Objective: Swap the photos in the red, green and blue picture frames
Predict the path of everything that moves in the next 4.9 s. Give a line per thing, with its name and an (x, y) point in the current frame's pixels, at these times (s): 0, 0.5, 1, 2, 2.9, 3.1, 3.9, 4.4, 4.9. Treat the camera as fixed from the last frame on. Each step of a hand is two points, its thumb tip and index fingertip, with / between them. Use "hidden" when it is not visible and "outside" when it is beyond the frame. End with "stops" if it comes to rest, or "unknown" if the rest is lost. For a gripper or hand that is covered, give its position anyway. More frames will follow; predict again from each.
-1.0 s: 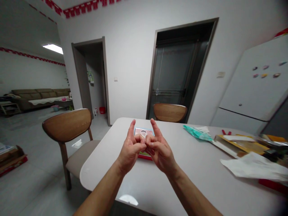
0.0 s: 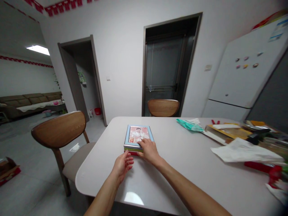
light blue picture frame: (139, 136) (147, 156) (141, 188) (142, 176) (141, 175) (141, 174) (140, 173) (140, 173) (140, 180)
brown backing board with stand: hidden hidden (141, 186) (141, 174) (139, 174) (140, 173) (139, 172) (139, 173) (139, 180)
left hand: (129, 147)/(132, 154) (141, 182)/(138, 166) unknown
right hand: (138, 149)/(138, 144) (160, 152)/(153, 145) (156, 174)/(154, 164) (153, 165)/(150, 164) (136, 158)/(134, 154) (129, 171)/(129, 170) (142, 192)/(139, 191) (143, 178)/(139, 169) (141, 168)/(134, 157)

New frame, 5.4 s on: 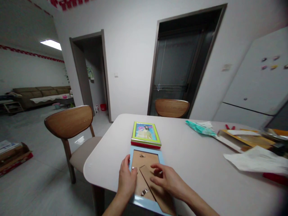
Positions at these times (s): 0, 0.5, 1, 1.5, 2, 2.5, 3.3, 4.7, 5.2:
light blue picture frame: (148, 176) (152, 179) (153, 173) (159, 175) (163, 177) (165, 178) (164, 177) (157, 173) (153, 172)
brown backing board with stand: (148, 176) (151, 164) (117, 163) (115, 165) stops
pink portrait photo with beige printed back: hidden hidden (153, 173) (158, 171) (139, 163) (139, 171) (141, 153) (156, 172) (153, 172)
left hand: (134, 168)/(130, 155) (140, 171)/(136, 159) (107, 162)/(108, 161) (142, 185)/(140, 166) (131, 173)/(128, 159) (126, 184)/(124, 174) (134, 166)/(136, 158) (153, 210)/(157, 196) (129, 201)/(133, 181)
right hand: (153, 177)/(150, 166) (157, 173)/(151, 160) (166, 167)/(166, 155) (170, 162)/(171, 153) (175, 166)/(174, 157) (180, 170)/(180, 164) (153, 166)/(150, 159) (166, 167)/(164, 162) (151, 171)/(148, 162)

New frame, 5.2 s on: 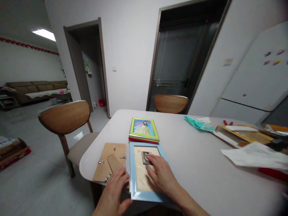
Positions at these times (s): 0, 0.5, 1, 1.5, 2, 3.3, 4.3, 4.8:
light blue picture frame: (150, 168) (150, 168) (150, 168) (146, 167) (144, 165) (144, 167) stops
brown backing board with stand: (111, 162) (109, 164) (149, 168) (146, 167) (144, 165) (144, 166) stops
left hand: (125, 197)/(130, 178) (101, 180)/(104, 167) (145, 193)/(147, 180) (142, 200)/(142, 188) (138, 196)/(139, 186) (138, 200)/(138, 186) (139, 201)/(138, 181) (138, 202)/(139, 178)
right hand: (148, 167)/(145, 158) (117, 181)/(114, 165) (167, 184)/(158, 176) (157, 183)/(150, 174) (149, 195)/(141, 185) (156, 173)/(151, 167) (155, 159)/(150, 158) (132, 164)/(133, 171)

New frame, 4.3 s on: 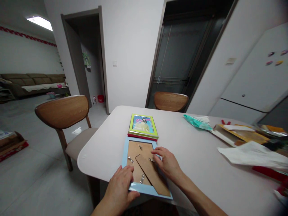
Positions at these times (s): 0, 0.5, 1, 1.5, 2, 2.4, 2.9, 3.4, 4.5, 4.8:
light blue picture frame: (143, 163) (144, 164) (144, 166) (143, 165) (144, 166) (145, 170) (150, 164) (179, 161) (199, 163) (199, 163)
brown backing board with stand: (143, 163) (143, 164) (143, 165) (143, 165) (143, 165) (145, 169) (150, 163) hidden hidden hidden
pink portrait photo with beige printed back: hidden hidden hidden hidden hidden hidden hidden (181, 160) (199, 162) (199, 162)
lime green picture frame: (143, 125) (143, 125) (143, 125) (143, 125) (143, 125) (143, 125) (143, 125) (143, 125) (143, 125) (151, 127)
blue photo of woman in yellow dress: (143, 124) (143, 124) (143, 124) (143, 124) (143, 124) (143, 124) (143, 124) (143, 124) (143, 124) (151, 125)
left hand: (137, 196)/(137, 177) (136, 197)/(137, 174) (135, 200)/(137, 183) (135, 201)/(137, 183) (136, 202)/(137, 178) (137, 209)/(137, 182) (153, 200)/(151, 190) (178, 176)/(162, 154) (144, 166)/(144, 157) (143, 153)/(141, 144)
right hand: (154, 156)/(150, 154) (131, 160)/(131, 167) (141, 149)/(138, 149) (139, 144)/(138, 146) (139, 143)/(139, 145) (143, 145)/(142, 147) (166, 155)/(162, 151) (195, 158)/(190, 149) (153, 126)/(154, 130) (162, 128)/(163, 121)

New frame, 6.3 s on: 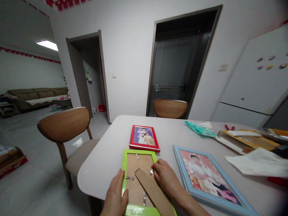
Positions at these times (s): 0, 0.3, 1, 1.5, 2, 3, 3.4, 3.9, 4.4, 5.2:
lime green picture frame: (144, 183) (143, 182) (145, 182) (146, 183) (149, 185) (155, 190) (150, 183) (153, 184) stops
brown backing board with stand: (144, 180) (143, 179) (144, 180) (146, 180) (148, 183) (133, 175) (107, 173) (104, 176) stops
blue photo of woman in yellow dress: hidden hidden hidden hidden hidden hidden hidden hidden (121, 176) (116, 172)
white padding paper: hidden hidden hidden hidden hidden (159, 186) (150, 181) (149, 178) hidden hidden
left hand: (125, 191)/(125, 171) (123, 190)/(124, 171) (123, 190)/(124, 172) (124, 190)/(125, 173) (127, 192)/(129, 174) (121, 172)/(121, 165) (97, 172)/(96, 166) (165, 208)/(162, 176) (108, 185)/(104, 171) (106, 176)/(104, 170)
right hand: (156, 170)/(152, 171) (137, 175)/(135, 175) (139, 187)/(133, 184) (141, 185)/(138, 183) (140, 159)/(138, 160) (150, 175)/(148, 164) (167, 177)/(163, 163) (162, 165)/(161, 151) (168, 173)/(166, 162) (167, 173)/(165, 164)

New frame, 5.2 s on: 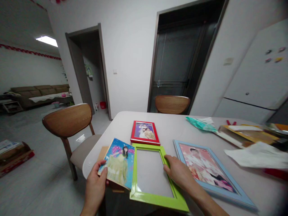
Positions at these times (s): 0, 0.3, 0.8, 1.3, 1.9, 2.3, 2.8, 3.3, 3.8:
brown backing board with stand: (107, 167) (107, 167) (107, 167) (107, 167) (107, 167) (107, 167) (107, 167) (111, 165) (134, 166)
blue photo of woman in yellow dress: (118, 163) (128, 169) (130, 168) hidden hidden hidden hidden hidden hidden
white padding paper: hidden hidden hidden (135, 161) (154, 167) stops
left hand: (109, 167)/(107, 162) (114, 180)/(112, 170) (124, 192)/(123, 171) (128, 162)/(128, 156) (145, 190)/(145, 172) (147, 191)/(149, 180) (125, 183)/(126, 167) (102, 185)/(103, 173) (126, 187)/(127, 171)
right hand: (166, 165)/(165, 157) (165, 165)/(164, 159) (138, 167)/(132, 164) (148, 159)/(145, 156) (164, 162)/(155, 151) (162, 159)/(159, 156) (162, 168)/(159, 159) (117, 184)/(119, 170) (146, 183)/(139, 170)

